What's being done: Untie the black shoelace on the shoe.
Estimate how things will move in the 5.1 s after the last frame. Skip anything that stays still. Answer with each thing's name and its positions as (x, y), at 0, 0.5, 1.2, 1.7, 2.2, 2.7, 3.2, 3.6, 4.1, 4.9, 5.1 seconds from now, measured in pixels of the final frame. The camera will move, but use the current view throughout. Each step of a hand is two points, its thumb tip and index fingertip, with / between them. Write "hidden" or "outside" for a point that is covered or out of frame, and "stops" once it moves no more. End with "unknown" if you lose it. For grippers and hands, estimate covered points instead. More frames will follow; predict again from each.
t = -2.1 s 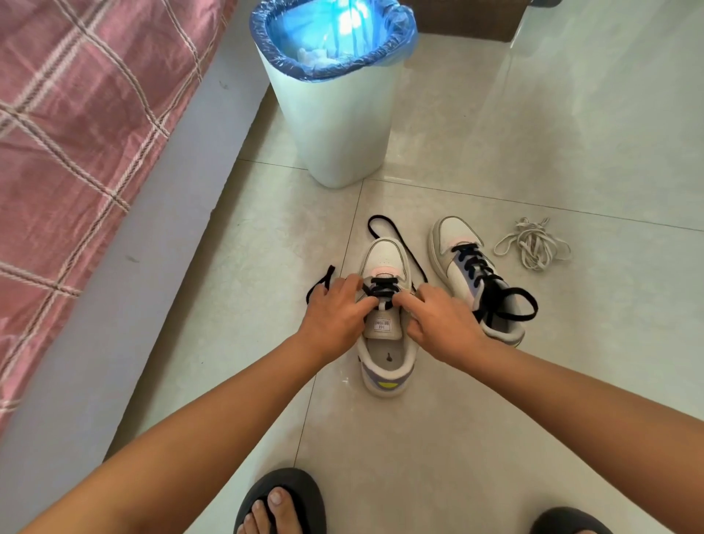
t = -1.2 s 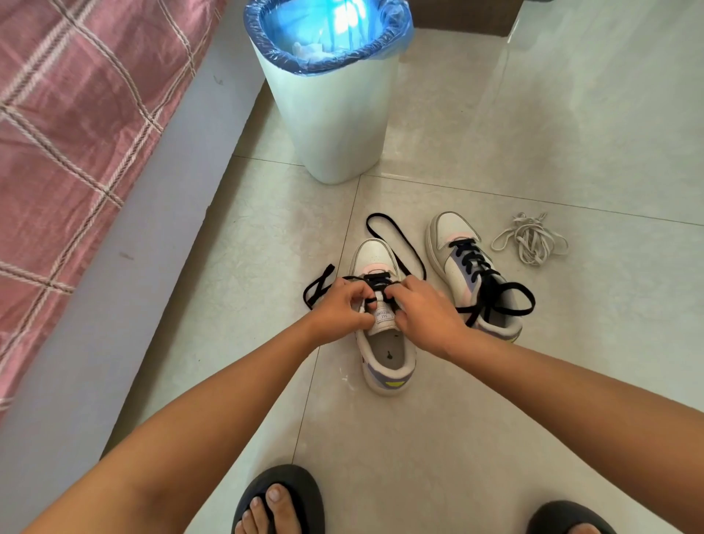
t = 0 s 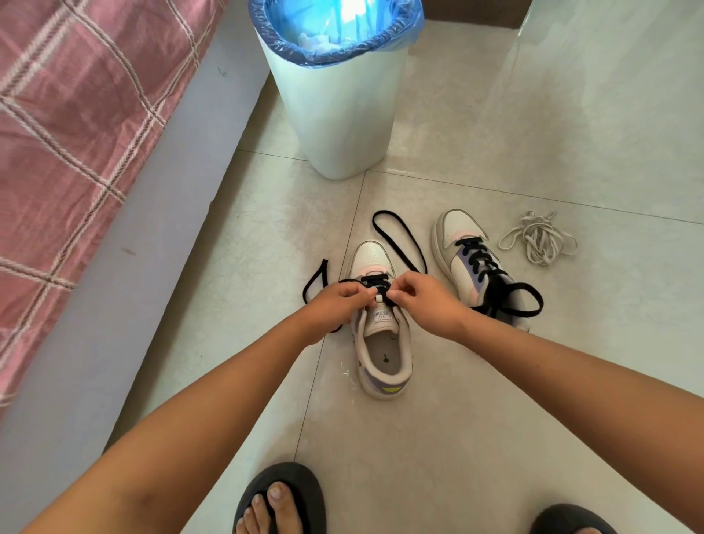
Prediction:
white and lavender sneaker: (380, 319) (403, 314) (400, 310) (390, 300) (392, 286) (391, 292) (396, 292) (380, 303) (373, 301) (389, 321) (391, 324)
black shoelace: (377, 285) (393, 284) (393, 277) (387, 270) (383, 259) (396, 263) (405, 263) (401, 273) (389, 272) (392, 291) (397, 289)
left hand: (376, 290)/(377, 305) (371, 272)/(373, 293) (303, 253)/(297, 226) (292, 280)/(291, 224) (289, 257)/(310, 249) (287, 272)/(300, 280) (370, 299)/(364, 296) (344, 316)/(345, 305) (343, 318)/(344, 308) (367, 314)/(347, 321) (384, 291)/(364, 300)
right hand: (383, 293)/(389, 293) (420, 284)/(414, 278) (445, 288)/(440, 272) (448, 226)/(450, 256) (439, 274)/(427, 281) (439, 287)/(432, 293) (442, 252)/(437, 259) (528, 195)/(520, 207) (540, 176)/(530, 186) (419, 319)/(422, 306) (404, 297)/(414, 300)

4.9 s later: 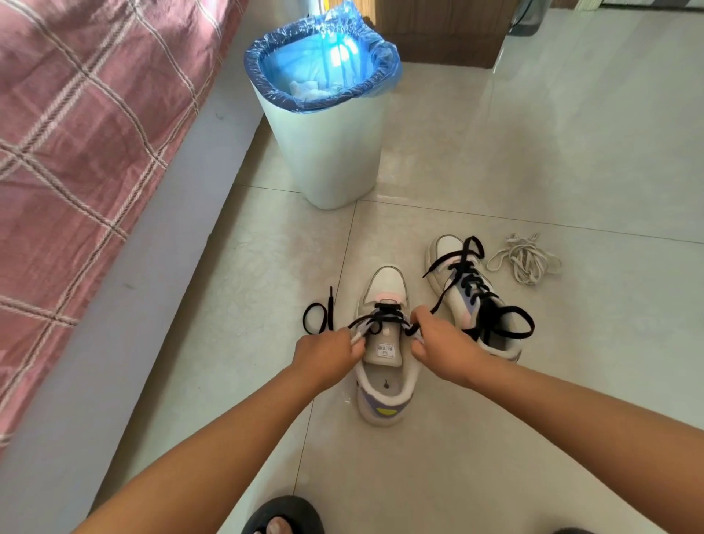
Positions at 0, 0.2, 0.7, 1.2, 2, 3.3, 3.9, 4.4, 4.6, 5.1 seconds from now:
white and lavender sneaker: (384, 345) (386, 347) (381, 359) (378, 359) (364, 341) (384, 335) (398, 331) (397, 333) stops
black shoelace: (386, 315) (391, 313) (386, 324) (380, 324) (377, 309) (377, 300) (386, 299) stops
left hand: (362, 338)/(343, 346) (378, 315)/(359, 324) (381, 324)/(368, 329) (360, 322)/(360, 316) (359, 303)/(351, 312) (362, 298)/(349, 311) (357, 314)/(354, 329) (376, 311)/(374, 327) (343, 303)/(337, 314) (378, 320)/(381, 334)
right hand: (413, 341)/(415, 328) (397, 320)/(408, 322) (389, 331)/(400, 335) (391, 329)/(398, 332) (389, 311)/(396, 317) (377, 318)/(384, 313) (469, 230)/(461, 234) (408, 312)/(418, 300) (419, 317)/(422, 307) (419, 327)/(425, 319)

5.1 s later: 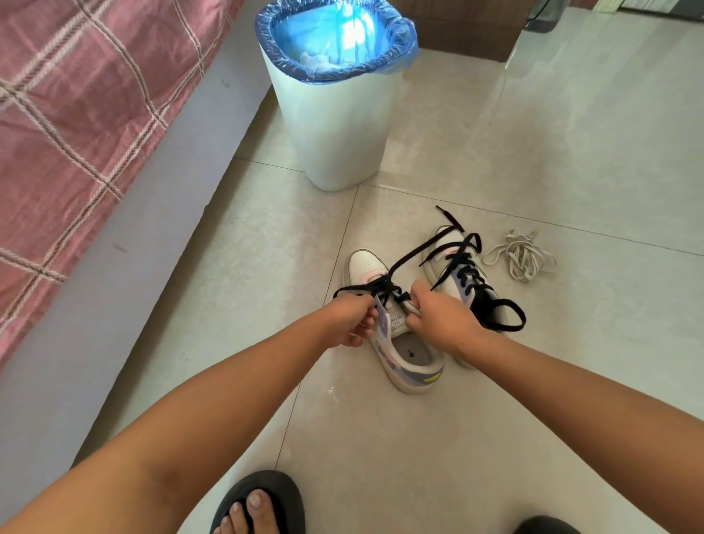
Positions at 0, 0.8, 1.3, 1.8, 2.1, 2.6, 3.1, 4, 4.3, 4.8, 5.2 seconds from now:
white and lavender sneaker: (393, 323) (390, 317) (390, 310) (377, 312) (368, 307) (368, 307) (371, 297) (362, 292) stops
black shoelace: (383, 286) (389, 282) (356, 276) (389, 280) (390, 278) (355, 264) (339, 266) (360, 266) (367, 267) (372, 266) (374, 268)
left hand: (373, 304)/(374, 318) (368, 289)/(371, 306) (240, 295)/(248, 289) (364, 300)/(351, 288) (352, 291)/(346, 281) (354, 294)/(347, 286) (374, 333)/(362, 323) (368, 303)/(355, 301) (368, 301)/(355, 298) (367, 311)/(353, 308) (371, 320)/(357, 314)
right hand: (412, 313)/(419, 307) (405, 314)/(414, 309) (410, 305)/(420, 304) (403, 309)/(406, 303) (410, 282)/(418, 289) (367, 168)/(362, 151) (388, 285)/(391, 296) (388, 278)/(388, 298) (450, 237)/(448, 246) (469, 246)/(455, 253) (383, 281)/(380, 299)

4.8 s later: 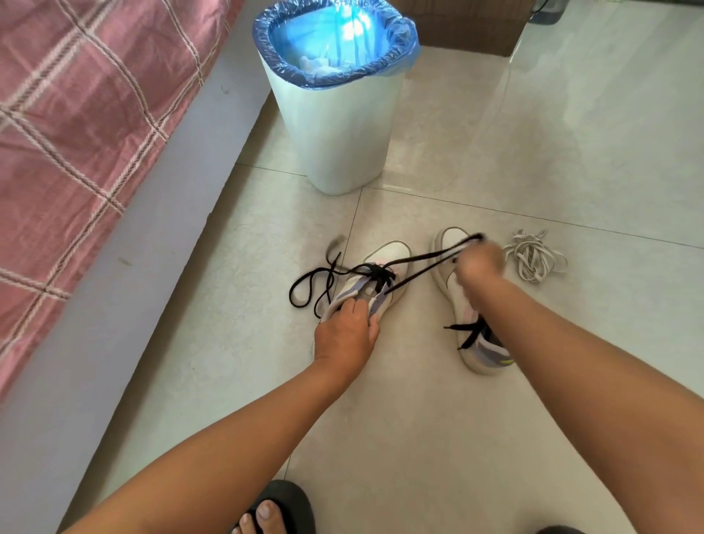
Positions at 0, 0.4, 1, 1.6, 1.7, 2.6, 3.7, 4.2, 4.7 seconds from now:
white and lavender sneaker: (365, 297) (366, 295) (362, 293) (380, 318) (379, 320) (383, 322) (381, 320) stops
black shoelace: (377, 271) (379, 274) (374, 268) (379, 282) (379, 282) (386, 284) (387, 279) stops
left hand: (374, 318)/(360, 314) (378, 326)/(364, 320) (375, 306)/(362, 310) (364, 300)/(356, 282) (353, 302)/(349, 287) (378, 282)/(370, 288) (366, 285)/(372, 279) (367, 277)/(362, 282) (366, 277)/(361, 291)
right hand: (477, 248)/(463, 256) (389, 287)/(387, 305) (471, 231)/(467, 245) (401, 295)/(404, 285) (406, 298)/(407, 287) (397, 277)/(402, 286) (422, 298)/(417, 292) (415, 293)/(414, 287) (409, 274)/(410, 283)

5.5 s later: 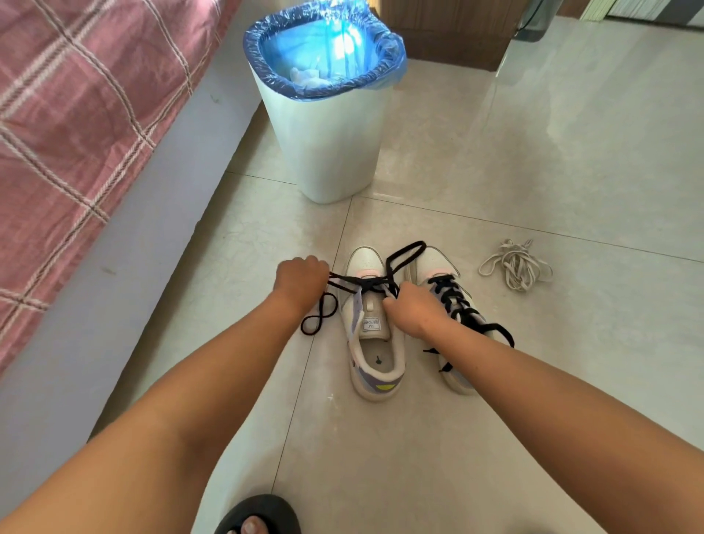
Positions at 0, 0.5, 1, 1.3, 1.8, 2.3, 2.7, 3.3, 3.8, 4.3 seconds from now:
white and lavender sneaker: (373, 323) (380, 328) (380, 331) (388, 325) (385, 329) (383, 329) (384, 331) (357, 335) (358, 341) (356, 342)
black shoelace: (367, 283) (350, 288) (369, 287) (336, 286) (350, 279) (335, 284) (333, 284) (342, 291) (348, 297) (347, 301)
left hand: (311, 279)/(313, 274) (287, 277)/(293, 278) (350, 286)/(346, 304) (236, 297)/(249, 298) (370, 289)/(364, 303) (278, 275)/(277, 268) (295, 278)/(288, 281) (322, 341)/(326, 330) (317, 352)/(324, 338) (316, 361)/(323, 342)
right hand: (392, 298)/(398, 308) (396, 302)/(400, 304) (392, 302)/(398, 307) (405, 300)/(409, 311) (397, 304)/(400, 314) (399, 307)/(402, 317) (397, 298)/(402, 311) (415, 280)/(420, 274) (444, 250)/(446, 252) (428, 251)/(422, 242)

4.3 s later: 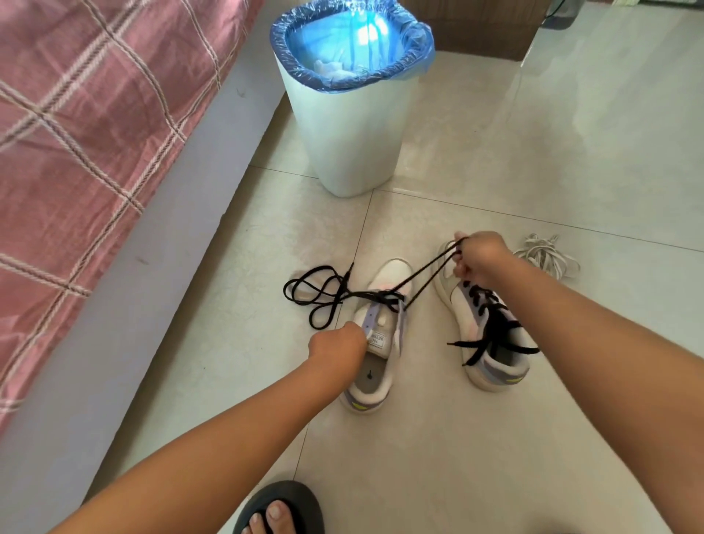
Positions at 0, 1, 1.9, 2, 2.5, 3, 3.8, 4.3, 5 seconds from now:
white and lavender sneaker: (376, 335) (369, 340) (367, 338) (372, 338) (380, 340) (380, 340) (387, 296) (409, 348) (417, 358)
black shoelace: (368, 294) (366, 300) (361, 297) (361, 297) (375, 295) (377, 298) (395, 252) (348, 290) (346, 308)
left hand: (337, 352)/(344, 334) (334, 362)/(340, 341) (347, 363)/(346, 353) (371, 349)/(357, 363) (371, 300)/(375, 289) (371, 296)/(364, 291) (368, 229)/(378, 227) (295, 226)/(296, 223) (285, 233)/(296, 226)
right hand: (451, 245)/(445, 235) (399, 304)/(397, 315) (439, 228)/(441, 246) (400, 285)/(412, 290) (393, 328)/(402, 324) (394, 315)/(389, 302) (422, 294)/(414, 292) (427, 331)/(416, 324) (435, 327)/(425, 327)

